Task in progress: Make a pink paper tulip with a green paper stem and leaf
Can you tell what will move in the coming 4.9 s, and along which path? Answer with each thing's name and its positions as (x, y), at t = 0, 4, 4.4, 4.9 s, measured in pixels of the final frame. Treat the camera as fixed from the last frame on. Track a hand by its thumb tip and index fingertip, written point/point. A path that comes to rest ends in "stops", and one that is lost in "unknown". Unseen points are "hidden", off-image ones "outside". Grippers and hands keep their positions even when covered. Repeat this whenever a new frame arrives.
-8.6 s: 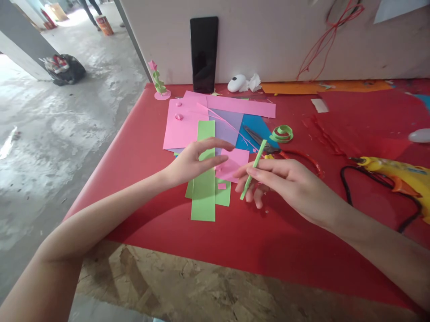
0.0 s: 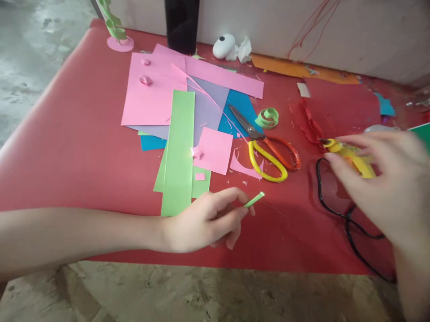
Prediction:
pink paper tulip bud: (196, 153) (266, 197) (273, 201) (273, 199)
yellow hot glue gun: (353, 158) (276, 164) stops
left hand: (246, 211)/(247, 219) (247, 212)/(246, 228) (248, 208)/(247, 232) (251, 209)/(247, 228)

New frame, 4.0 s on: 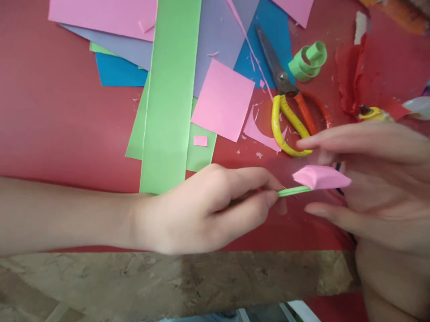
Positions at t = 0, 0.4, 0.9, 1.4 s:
left hand: (274, 197)/(272, 221) (279, 191)/(272, 226) (283, 193)/(271, 219) (279, 193)/(273, 208)

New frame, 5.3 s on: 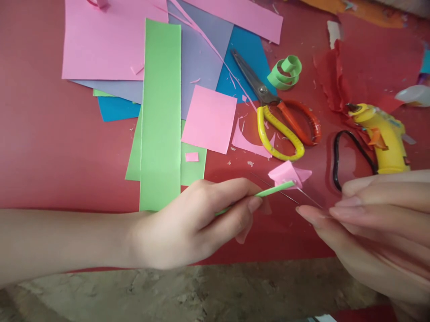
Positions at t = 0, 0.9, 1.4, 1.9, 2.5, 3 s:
pink paper tulip bud: (289, 175) (288, 174) (288, 175) (292, 170) stops
left hand: (259, 202)/(251, 235) (258, 201)/(248, 233) (259, 201)/(254, 231) (262, 199)/(248, 226) (263, 200)/(250, 231) (265, 203)/(256, 226)

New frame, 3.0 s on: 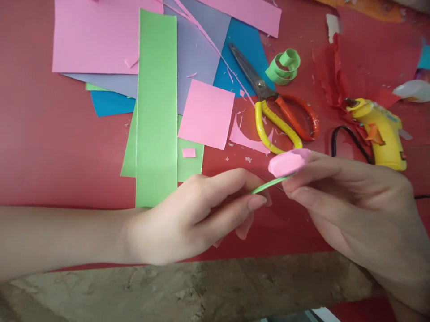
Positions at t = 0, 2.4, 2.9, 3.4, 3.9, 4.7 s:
green paper stem: (261, 188) (260, 188) (260, 190) (258, 183) (253, 182) (253, 178)
pink paper tulip bud: (288, 163) (284, 160) (285, 163) (276, 156) (269, 154) (269, 154)
left hand: (262, 198)/(253, 221) (264, 200)/(251, 223) (262, 201)/(250, 227) (261, 194)/(246, 219) (259, 191)/(248, 210) (259, 186)/(250, 200)
right hand: (280, 187)/(283, 185) (283, 183)/(278, 161) (286, 177)/(280, 177) unknown

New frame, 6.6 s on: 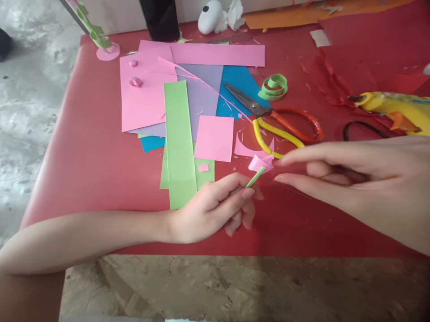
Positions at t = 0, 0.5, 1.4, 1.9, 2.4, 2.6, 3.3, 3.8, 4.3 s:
right hand: (283, 171)/(288, 169) (296, 157)/(296, 161) (298, 162)/(297, 170) (282, 166)/(289, 168) (291, 160)/(296, 163) (288, 161)/(291, 167) (288, 160)/(290, 169) (292, 164)/(292, 162) (294, 158)/(292, 162)

